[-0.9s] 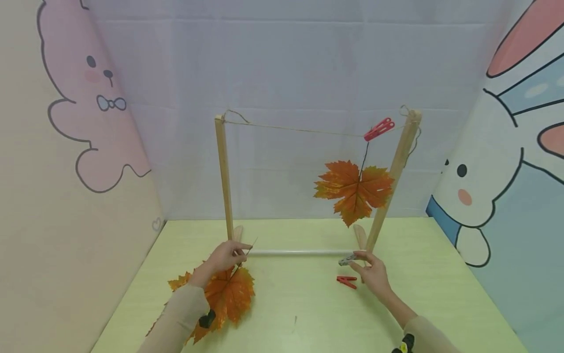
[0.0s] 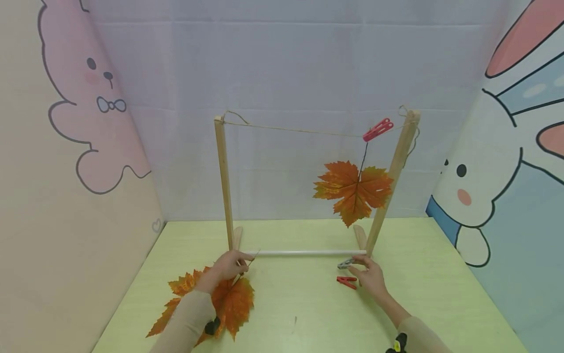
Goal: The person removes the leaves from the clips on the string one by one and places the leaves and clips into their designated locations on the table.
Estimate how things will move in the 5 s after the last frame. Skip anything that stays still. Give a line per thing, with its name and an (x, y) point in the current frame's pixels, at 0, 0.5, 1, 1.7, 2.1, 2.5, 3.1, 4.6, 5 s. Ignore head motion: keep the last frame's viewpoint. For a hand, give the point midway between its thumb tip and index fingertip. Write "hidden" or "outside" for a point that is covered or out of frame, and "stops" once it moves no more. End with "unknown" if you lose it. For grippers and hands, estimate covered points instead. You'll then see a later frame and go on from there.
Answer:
orange maple leaf: (226, 302) (228, 307) (228, 308) (228, 312) (229, 313) (230, 312) (226, 317) stops
left hand: (250, 264) (251, 267) (253, 270) (254, 275) (254, 276) (254, 276) (253, 271) (255, 245) (265, 233)
right hand: (348, 263) (350, 265) (352, 267) (351, 269) (351, 269) (351, 269) (351, 269) (374, 242) (377, 221)

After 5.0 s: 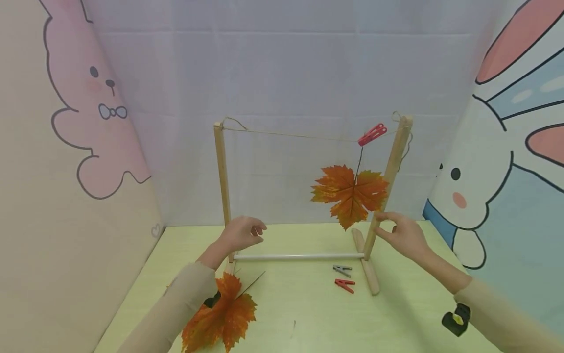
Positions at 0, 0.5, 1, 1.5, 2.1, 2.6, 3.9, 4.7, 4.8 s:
left hand: (263, 236) (277, 225) (283, 219) (295, 205) (310, 193) (325, 183) (353, 163) (358, 163) (359, 165)
right hand: (373, 224) (373, 209) (379, 192) (379, 174) (381, 162) (384, 148) (377, 131) stops

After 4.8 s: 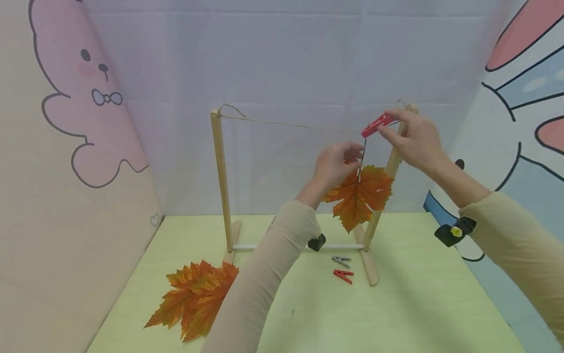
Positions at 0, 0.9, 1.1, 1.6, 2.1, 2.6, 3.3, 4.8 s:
orange maple leaf: (357, 193) (354, 196) (348, 195) (340, 195) (329, 201) (320, 204) (299, 213) (276, 229)
red clothespin: (375, 125) (376, 126) (375, 126) (376, 125) (379, 118) (378, 119) (365, 145) (355, 188)
left hand: (361, 156) (361, 162) (359, 160) (352, 166) (340, 170) (331, 175) (308, 182) (282, 197)
right hand: (380, 121) (381, 118) (381, 119) (382, 118) (387, 110) (387, 110) (371, 139) (360, 186)

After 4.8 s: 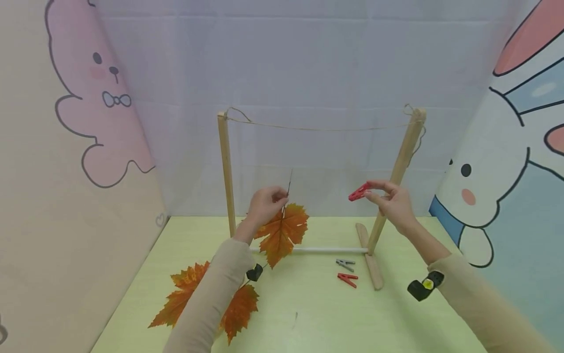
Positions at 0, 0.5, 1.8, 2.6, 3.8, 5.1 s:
orange maple leaf: (280, 230) (275, 241) (268, 264) (264, 281) (269, 300) (270, 301)
red clothespin: (360, 191) (353, 207) (348, 229) (346, 241) (343, 257) (338, 278)
left hand: (287, 199) (282, 208) (277, 230) (276, 247) (280, 266) (281, 266)
right hand: (365, 189) (358, 205) (351, 225) (348, 237) (344, 254) (339, 274)

